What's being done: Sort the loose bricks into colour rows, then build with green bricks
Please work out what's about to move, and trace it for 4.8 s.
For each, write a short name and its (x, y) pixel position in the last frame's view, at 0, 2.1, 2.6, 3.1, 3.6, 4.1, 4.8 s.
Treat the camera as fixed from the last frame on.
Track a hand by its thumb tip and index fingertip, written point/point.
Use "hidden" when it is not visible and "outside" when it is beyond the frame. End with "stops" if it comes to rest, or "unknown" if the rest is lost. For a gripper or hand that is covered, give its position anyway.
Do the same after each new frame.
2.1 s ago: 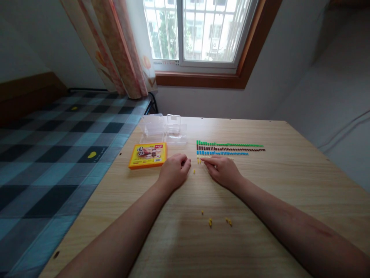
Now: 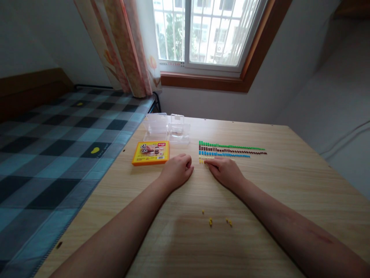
small yellow brick: (211, 224) (211, 224) (211, 224) (211, 224) (211, 222) (216, 188) (213, 170)
left hand: (191, 167)/(188, 169) (204, 212)/(197, 207) (205, 210)/(198, 206) (202, 209)/(195, 203) (202, 207)/(194, 201) (202, 206)/(193, 199) (202, 202)/(197, 198)

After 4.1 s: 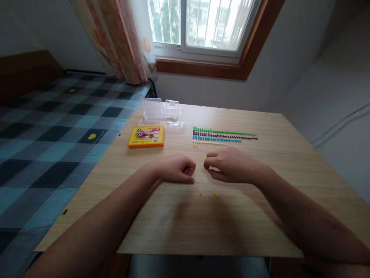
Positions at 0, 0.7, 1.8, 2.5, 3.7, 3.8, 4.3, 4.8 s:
small yellow brick: (205, 168) (205, 154) (205, 155) (200, 148) stops
left hand: (192, 183)/(184, 178) (192, 181)/(188, 178) (193, 178)/(188, 177) (194, 176)/(192, 176) (195, 177)/(194, 177) (194, 178)/(193, 177) (192, 187)/(196, 189) (192, 176)/(194, 180)
right hand: (212, 172)/(211, 175) (209, 154)/(204, 154) (209, 156)/(206, 158) (204, 151)/(200, 150) (204, 149)/(199, 147) (204, 149)/(199, 147) (208, 151)/(203, 150) (210, 155)/(205, 157)

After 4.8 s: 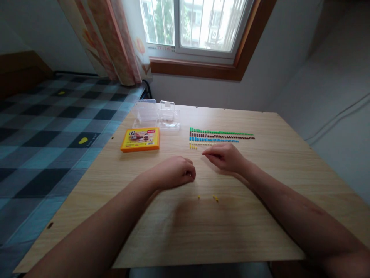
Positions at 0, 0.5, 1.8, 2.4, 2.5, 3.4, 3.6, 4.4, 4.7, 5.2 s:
small yellow brick: hidden hidden hidden (193, 163) (193, 163) (193, 163) (193, 163) (193, 162) (201, 150) (200, 149)
small yellow brick: (199, 198) (198, 195) (198, 167) (201, 149) stops
left hand: (190, 179)/(192, 183) (192, 164)/(193, 166) (189, 162)/(191, 164) (190, 161)/(192, 164) (189, 161)/(192, 164) (190, 161)/(191, 164) (190, 162)/(191, 164) (186, 158)/(190, 159) stops
right hand: (208, 156)/(202, 158) (206, 191)/(198, 199) (199, 166)/(197, 169) (204, 149)/(200, 150) (204, 151)/(201, 152) (202, 151)/(199, 151) (202, 150)/(199, 150) (199, 163)/(194, 164) (204, 151)/(201, 153) (204, 150)/(200, 151)

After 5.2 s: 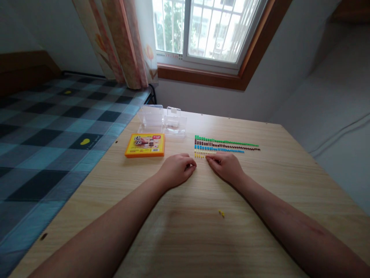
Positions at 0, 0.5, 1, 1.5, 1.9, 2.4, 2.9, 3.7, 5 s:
small yellow brick: (220, 212) (220, 212) (220, 210) (212, 166) (210, 159) (208, 158) stops
small yellow brick: (222, 214) (222, 214) (222, 214) (222, 214) (222, 214) (222, 214) (222, 214) (220, 210) (211, 157)
right hand: (209, 159)/(205, 160) (211, 164)/(206, 165) (222, 207)/(220, 211) (215, 168)/(212, 170) (216, 158)/(212, 157) (212, 160)/(207, 160) (212, 159)/(207, 158) (224, 211)/(220, 212) (215, 158)/(210, 157)

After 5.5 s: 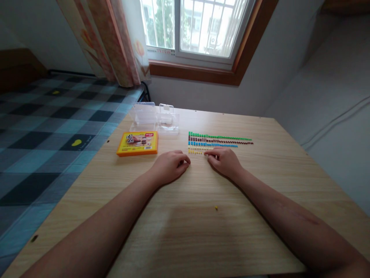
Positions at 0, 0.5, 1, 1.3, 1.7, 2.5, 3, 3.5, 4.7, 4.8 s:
small yellow brick: (216, 208) (216, 208) (216, 208) (215, 209) (217, 206) (207, 154) (206, 154) hidden (205, 153) (205, 153)
orange plastic case with yellow label: (138, 143) (138, 143) (138, 143) (138, 143) (138, 143) (138, 143) (138, 143) (138, 143) (135, 146) (133, 150)
left hand: (186, 164)/(189, 166) (187, 164)/(189, 166) (187, 164)/(189, 166) (187, 164)/(189, 166) (186, 165)/(189, 166) (186, 164)/(189, 167) (186, 164)/(189, 167) (186, 162)/(188, 165) (140, 167)/(136, 149) (137, 171)/(135, 153)
right hand: (210, 156)/(204, 156) (209, 155)/(203, 154) (219, 201)/(213, 202) (219, 207)/(215, 215) (224, 202)/(224, 214) (208, 153)/(205, 156) (208, 153)/(205, 154) (203, 154)/(213, 162) (223, 164)/(222, 171) (223, 165)/(221, 171)

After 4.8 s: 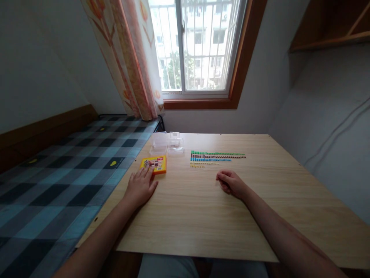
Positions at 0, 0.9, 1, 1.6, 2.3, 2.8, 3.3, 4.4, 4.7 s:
orange plastic case with yellow label: (153, 165) (195, 194) (200, 195) (205, 194) stops
left hand: (156, 181)/(154, 168) (190, 221)/(199, 207) (197, 221)/(204, 204) (199, 208)/(206, 185) (196, 200)/(206, 191) (193, 181)/(197, 169) (192, 183)/(193, 165) (184, 166)/(186, 162) (178, 157)/(180, 152)
right hand: (217, 175)/(219, 180) (211, 209)/(203, 183) (213, 215)/(203, 185) (219, 211)/(206, 187) (218, 204)/(210, 187) (219, 185)/(218, 188) (220, 185)/(216, 166) (223, 172)/(220, 165) (224, 172)/(220, 166)

